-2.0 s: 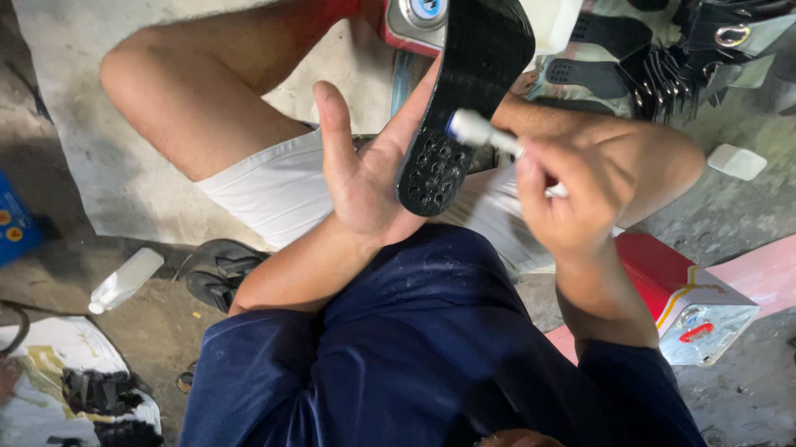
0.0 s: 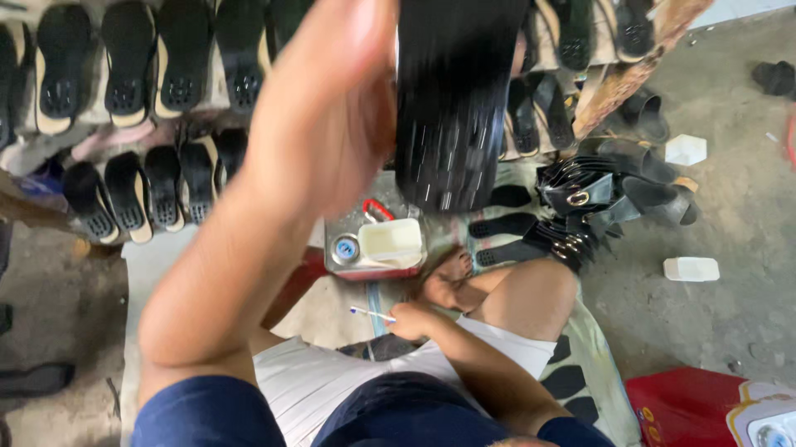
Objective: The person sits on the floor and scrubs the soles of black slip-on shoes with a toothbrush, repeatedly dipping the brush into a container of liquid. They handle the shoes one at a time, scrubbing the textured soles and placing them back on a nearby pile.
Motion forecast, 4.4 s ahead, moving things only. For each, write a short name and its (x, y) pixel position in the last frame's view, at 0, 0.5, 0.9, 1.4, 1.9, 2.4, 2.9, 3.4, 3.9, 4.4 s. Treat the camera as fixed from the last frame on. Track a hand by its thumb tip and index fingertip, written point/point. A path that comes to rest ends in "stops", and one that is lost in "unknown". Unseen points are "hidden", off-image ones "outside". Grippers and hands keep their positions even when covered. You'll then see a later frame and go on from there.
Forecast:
white and blue toothbrush: (376, 315) (375, 299) (418, 257) (526, 330) (520, 330) (515, 330) (528, 305) (532, 268) (615, 284) (549, 124)
black shoe sole: hidden (621, 384) (621, 384) (549, 333) (535, 343) (531, 323) (543, 301) (544, 260) (579, 278) (500, 135)
black shoe sole: (577, 411) (577, 411) (577, 411) (577, 411) (577, 411) (605, 315) (602, 284) hidden hidden hidden
black shoe sole: (561, 382) (561, 382) (561, 382) (561, 382) (561, 382) (561, 382) (603, 277) hidden hidden hidden
left hand: (333, 59)/(393, 4) outside unknown
right hand: (391, 328)/(391, 327) (390, 312)/(387, 310) (408, 286)/(407, 278) (508, 317)/(518, 329) (502, 337)/(512, 360) (497, 320)/(512, 336) (505, 287)/(519, 310) (502, 259)/(531, 281) (576, 275)/(584, 287) (527, 175)/(547, 148)

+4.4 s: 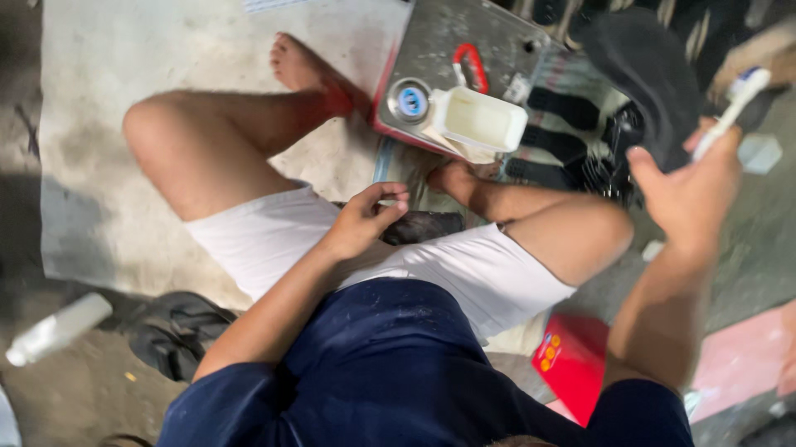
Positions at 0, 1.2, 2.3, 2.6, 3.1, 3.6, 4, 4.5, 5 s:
white and blue toothbrush: (728, 118) (537, 164) (499, 211) (470, 241) (483, 248) (496, 267) (538, 234) (540, 220) (553, 138)
black shoe sole: (649, 87) (382, 218) (441, 241) (445, 246) (440, 242) (432, 244) (425, 251) (429, 250) (422, 234)
left hand: (405, 204)/(407, 187) (383, 160)/(425, 156) (368, 194)/(466, 168) (373, 191)/(474, 173) (350, 191)/(470, 194) (337, 193)/(462, 204) (333, 196)/(453, 210) (332, 194)/(456, 208) (379, 188)/(437, 188)
right hand: (638, 162)/(692, 146) (539, 186)/(547, 178) (507, 223)/(511, 208) (495, 239)/(495, 230) (509, 255)/(504, 243) (523, 260)/(524, 255) (563, 248)/(563, 241) (568, 234)/(565, 223) (575, 163)/(570, 152)

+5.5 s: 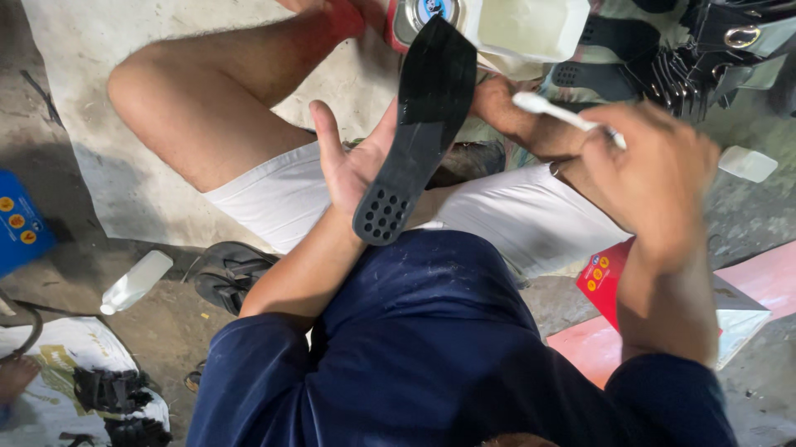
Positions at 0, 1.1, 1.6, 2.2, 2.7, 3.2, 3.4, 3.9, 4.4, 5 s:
white and blue toothbrush: (570, 118) (456, 210) (467, 200) (524, 218) (474, 198) (478, 255) (571, 30) (589, 85) (489, 122) (490, 186)
black shoe sole: (420, 130) (442, 116) (438, 128) (466, 140) (490, 142) (405, 90) (392, 76) (405, 79) (461, 87) (472, 103)
left hand: (306, 106)/(427, 82) (305, 117)/(439, 58) (291, 112)/(441, 74) (350, 105)/(475, 101) (384, 100)/(505, 119) (300, 76)/(401, 56) (283, 92)/(386, 57) (286, 93)/(397, 51) (328, 108)/(446, 60) (336, 85)/(475, 68)
right hand: (585, 135)/(581, 116) (486, 209)/(483, 198) (505, 192)/(497, 181) (515, 186)/(523, 150) (482, 176)/(458, 158) (466, 218)/(459, 168) (566, 70)/(577, 42) (611, 96)/(605, 86) (504, 156)/(504, 143) (523, 179)/(516, 175)

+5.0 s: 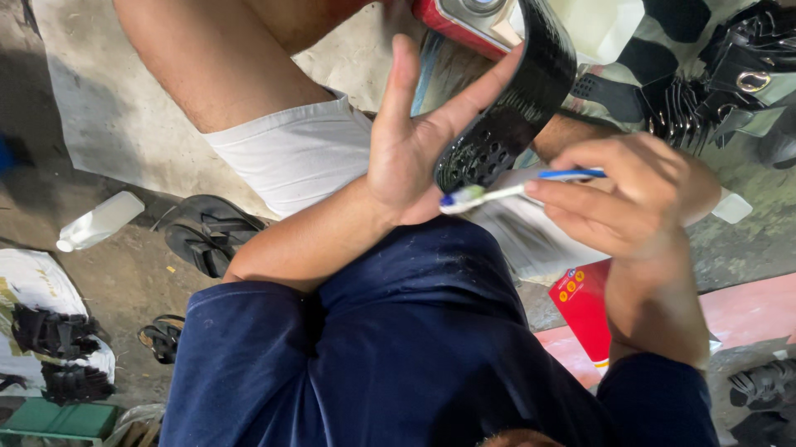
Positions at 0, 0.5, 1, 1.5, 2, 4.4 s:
white and blue toothbrush: (516, 187) (546, 173) (526, 208) (531, 201) (488, 199) (795, 261)
black shoe sole: (522, 99) (518, 82) (509, 84) (542, 118) (546, 116) hidden
left hand: (389, 50)/(528, 65) (350, 59)/(516, 43) (354, 58)/(512, 41) (422, 67)/(550, 90) (432, 60)/(559, 97) unknown
right hand: (549, 186)/(546, 180) (561, 181)/(563, 175) (547, 208)/(551, 204) (544, 162)/(539, 128) (507, 180)/(482, 149) (726, 227)/(746, 225)

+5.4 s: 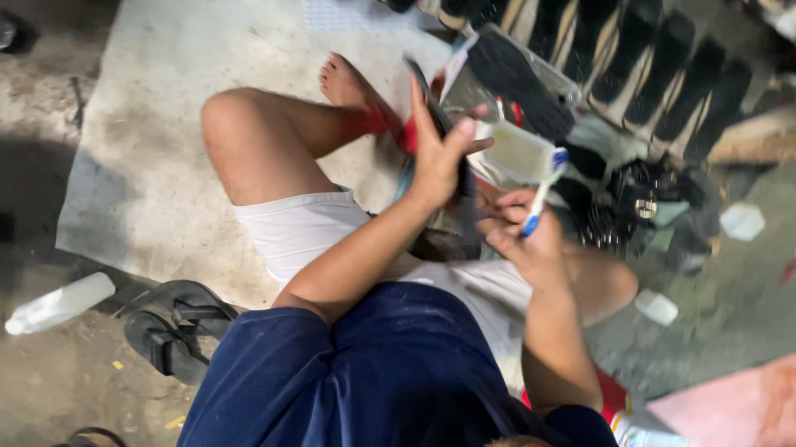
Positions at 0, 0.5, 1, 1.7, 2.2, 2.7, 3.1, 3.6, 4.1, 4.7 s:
white and blue toothbrush: (542, 194) (536, 139) (544, 213) (521, 198) (515, 214) (537, 217) (540, 208) (549, 148) (532, 218) (524, 192)
black shoe sole: (450, 149) (397, 233) (423, 219) (447, 244) (440, 233) (435, 227) (430, 227) (419, 204) (433, 193) (473, 222)
left hand: (470, 132)/(427, 85) (406, 204)/(439, 204) (381, 162)/(463, 171) (395, 182)/(494, 192) (377, 172)/(483, 194) (359, 165)/(477, 196) (356, 167)/(475, 196) (396, 159)/(447, 162) (369, 150)/(458, 153) (406, 167)/(499, 181)
right hand: (505, 229)/(519, 198) (551, 160)/(550, 149) (552, 228)/(554, 216) (530, 221)/(534, 209) (525, 236)/(530, 222) (546, 239)/(551, 225) (557, 229)/(564, 221) (564, 174)/(563, 163) (544, 234)/(544, 219) (541, 219)/(543, 208)

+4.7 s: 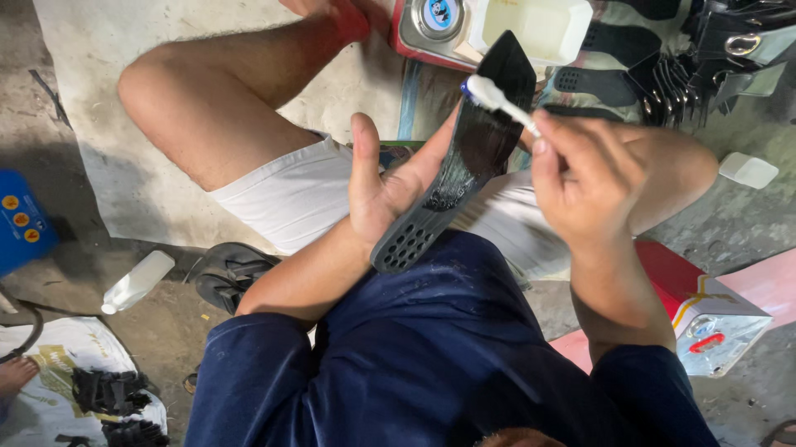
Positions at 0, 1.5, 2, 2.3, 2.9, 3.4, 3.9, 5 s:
white and blue toothbrush: (512, 112) (480, 213) (558, 18) (581, 106) (478, 168) (476, 178) (484, 163) (683, 178)
black shoe sole: (466, 155) (412, 122) (412, 107) (415, 91) (460, 98) (468, 106) (460, 104) (504, 55)
left hand: (345, 117)/(479, 103) (299, 97)/(410, 78) (299, 99)/(414, 70) (301, 99)/(409, 60) (343, 103)/(451, 63) (358, 87)/(476, 68) (313, 100)/(443, 63) (312, 50)/outside
right hand: (540, 143)/(540, 129) (512, 203)/(513, 196) (582, 23)/(585, 20) (599, 111)/(603, 110) (498, 171)/(501, 163) (498, 172)/(501, 169) (505, 165)/(507, 156) (674, 197)/(675, 182)

